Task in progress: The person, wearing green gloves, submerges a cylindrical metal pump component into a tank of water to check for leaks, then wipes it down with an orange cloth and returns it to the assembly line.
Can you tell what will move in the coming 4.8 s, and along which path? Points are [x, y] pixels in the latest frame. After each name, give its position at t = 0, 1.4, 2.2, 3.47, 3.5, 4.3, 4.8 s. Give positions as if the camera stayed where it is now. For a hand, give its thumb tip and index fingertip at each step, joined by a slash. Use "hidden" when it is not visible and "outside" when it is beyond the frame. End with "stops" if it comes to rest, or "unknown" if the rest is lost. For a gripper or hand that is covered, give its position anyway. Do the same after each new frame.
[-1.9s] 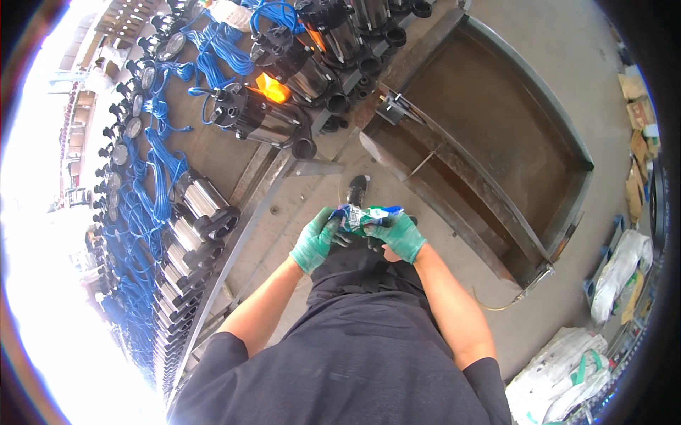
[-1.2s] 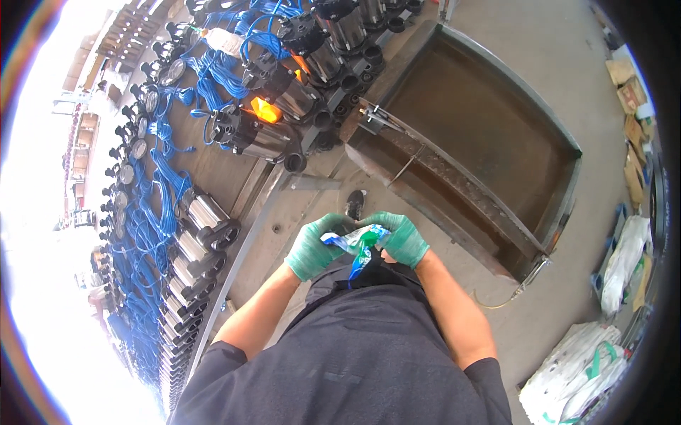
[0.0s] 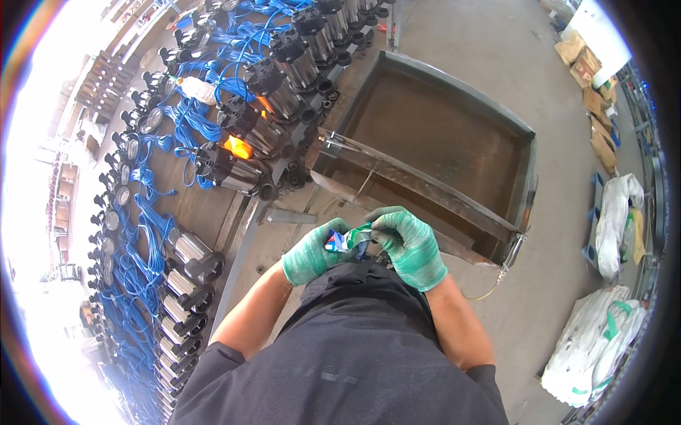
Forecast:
blue and green plastic wrapper: [349, 240] [286, 260] hidden hidden hidden hidden hidden
steel and black pump with blue cable: [232, 172] [232, 172] [232, 172] [395, 197] [395, 197] [398, 194] [384, 191]
thin metal tube fitting: hidden hidden hidden hidden hidden [501, 277] [488, 246]
left hand: [356, 253]/[355, 238] [294, 260]/[292, 261] [196, 169]/[194, 167] [350, 161]/[350, 170] [349, 161]/[348, 171] [370, 195]/[356, 172] [361, 192]/[345, 167]
right hand: [376, 238]/[377, 227] [355, 236]/[356, 226] [389, 223]/[389, 213] [440, 209]/[442, 205] [439, 206]/[442, 203] [494, 279]/[504, 280] [486, 259]/[486, 258]

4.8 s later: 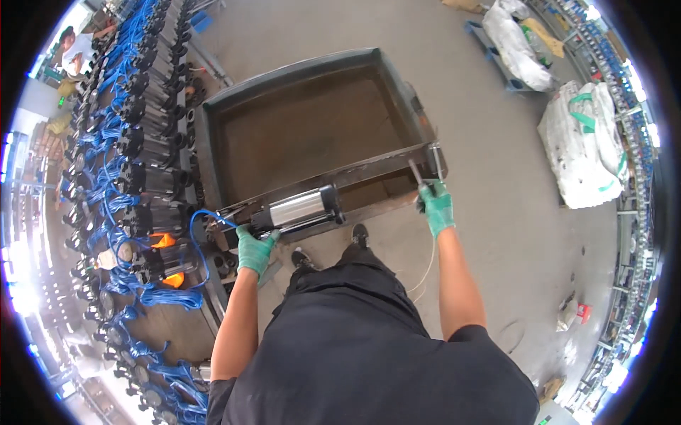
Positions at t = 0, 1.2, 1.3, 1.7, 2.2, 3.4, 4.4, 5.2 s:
thin metal tube fitting: [417, 176] [355, 200] [356, 197] [353, 204] [357, 199] [354, 200] [355, 200] [361, 198]
right hand: [424, 189]/[424, 187] [362, 186]/[364, 184] [366, 185]/[365, 185] [353, 190]/[352, 202] [355, 185]/[349, 181] [348, 190]/[350, 197] [354, 185]/[355, 189] [427, 176]/[442, 174]

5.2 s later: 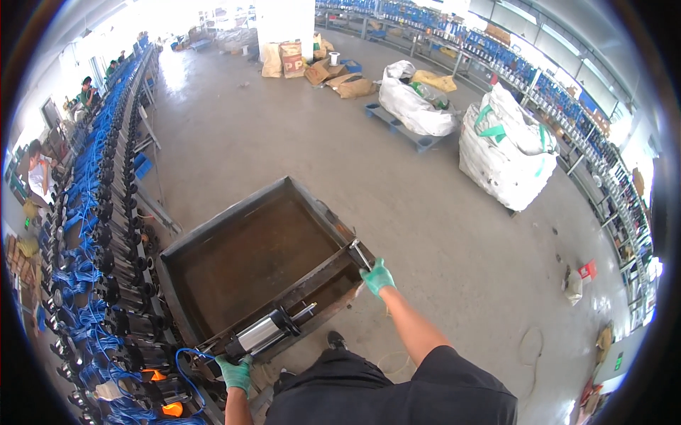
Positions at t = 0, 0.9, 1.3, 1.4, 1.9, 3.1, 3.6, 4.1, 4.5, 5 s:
steel and black pump with blue cable: [261, 334] [265, 334] [265, 335] [265, 335] [266, 335] [271, 332] stops
thin metal tube fitting: hidden [209, 348] [209, 348] [209, 348] [209, 348] [209, 348] [209, 348] [211, 350] [223, 363] [225, 359]
metal air nozzle with hose: [363, 258] [335, 310] [333, 312] [333, 312] [333, 311] [350, 268] stops
left hand: [250, 356]/[228, 347] [254, 358]/[233, 351] [254, 359]/[232, 352] [254, 358]/[232, 352] [254, 359]/[231, 354] [239, 370]/[223, 350] [210, 363]/[206, 361] [211, 349]/[211, 350] [217, 366]/[218, 359] [215, 356]/[222, 354]
right hand: [363, 269]/[377, 262] [325, 294]/[319, 299] [326, 296]/[320, 300] [326, 295]/[320, 299] [324, 294]/[320, 299] [326, 261]/[328, 251] [268, 311]/[266, 301] stops

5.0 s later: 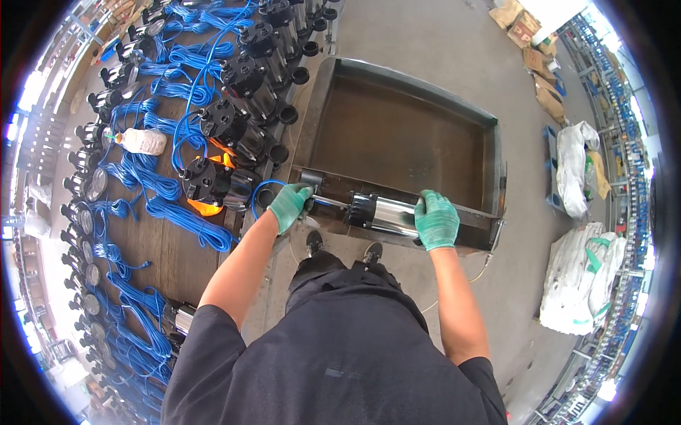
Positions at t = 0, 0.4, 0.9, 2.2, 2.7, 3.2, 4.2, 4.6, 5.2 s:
left hand: [311, 187]/[318, 191] [318, 199]/[323, 193] [316, 202]/[319, 186] [321, 188]/[325, 191] [322, 203]/[322, 202] [317, 202]/[314, 189] [316, 215]/[312, 206] [319, 195]/[320, 200] [291, 194]/[290, 187]

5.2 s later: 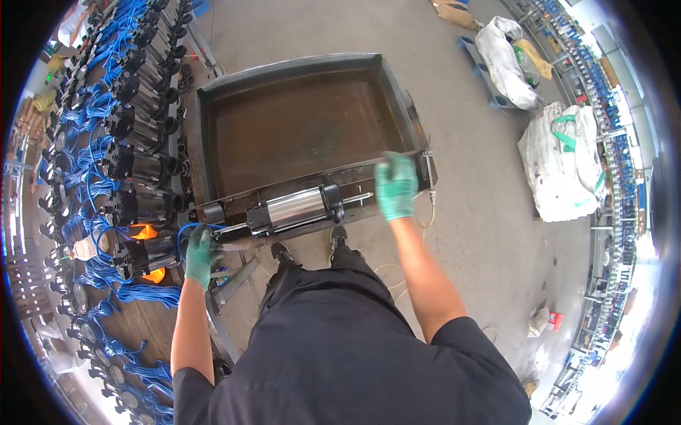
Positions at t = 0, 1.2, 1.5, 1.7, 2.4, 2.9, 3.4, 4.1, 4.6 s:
steel and black pump with blue cable: [295, 209] [295, 211] [301, 210] [300, 210] [293, 212] [299, 208] [299, 208] [294, 210] [308, 183]
thin metal tube fitting: [231, 227] [231, 227] [231, 227] [231, 227] [231, 227] [231, 227] [231, 227] [231, 227] [238, 187]
metal air nozzle with hose: [430, 171] [215, 261] [223, 248] [224, 248] [225, 252] [293, 227] [426, 175] [442, 178] [442, 178]
left hand: [209, 231]/[209, 225] [188, 236]/[199, 239] [205, 219]/[215, 228] [208, 219]/[218, 228] [213, 221]/[221, 229] [253, 198]/[266, 197] [202, 236]/[198, 226] [207, 250]/[206, 240] [243, 273]/[244, 273]
right hand: [381, 166]/[387, 159] [314, 191]/[312, 183] [318, 185]/[320, 180] [318, 184]/[320, 180] [316, 186]/[319, 181] [305, 257]/[299, 236] [431, 198]/[434, 194] [339, 201]/[338, 182] [389, 157]/[379, 157]

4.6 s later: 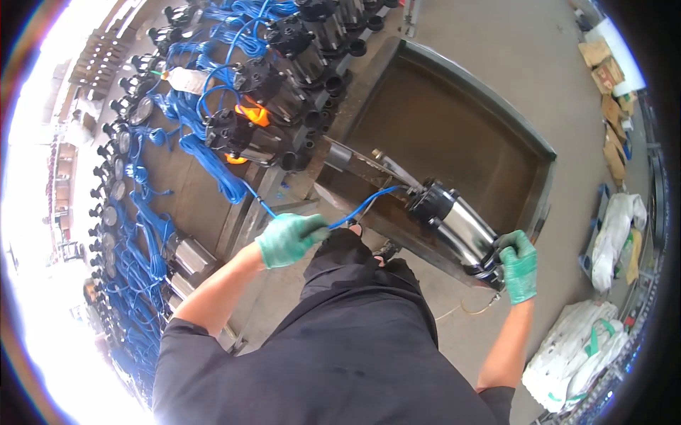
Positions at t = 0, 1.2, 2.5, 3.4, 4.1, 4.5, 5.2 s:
steel and black pump with blue cable: [458, 228] [439, 155] hidden [438, 162] stops
thin metal tube fitting: [397, 170] [395, 134] [404, 136] stops
left hand: [328, 234]/[326, 231] [380, 145]/[376, 142] unknown
right hand: [506, 251]/[501, 244] [462, 174]/[467, 165] [510, 222]/[509, 225] stops

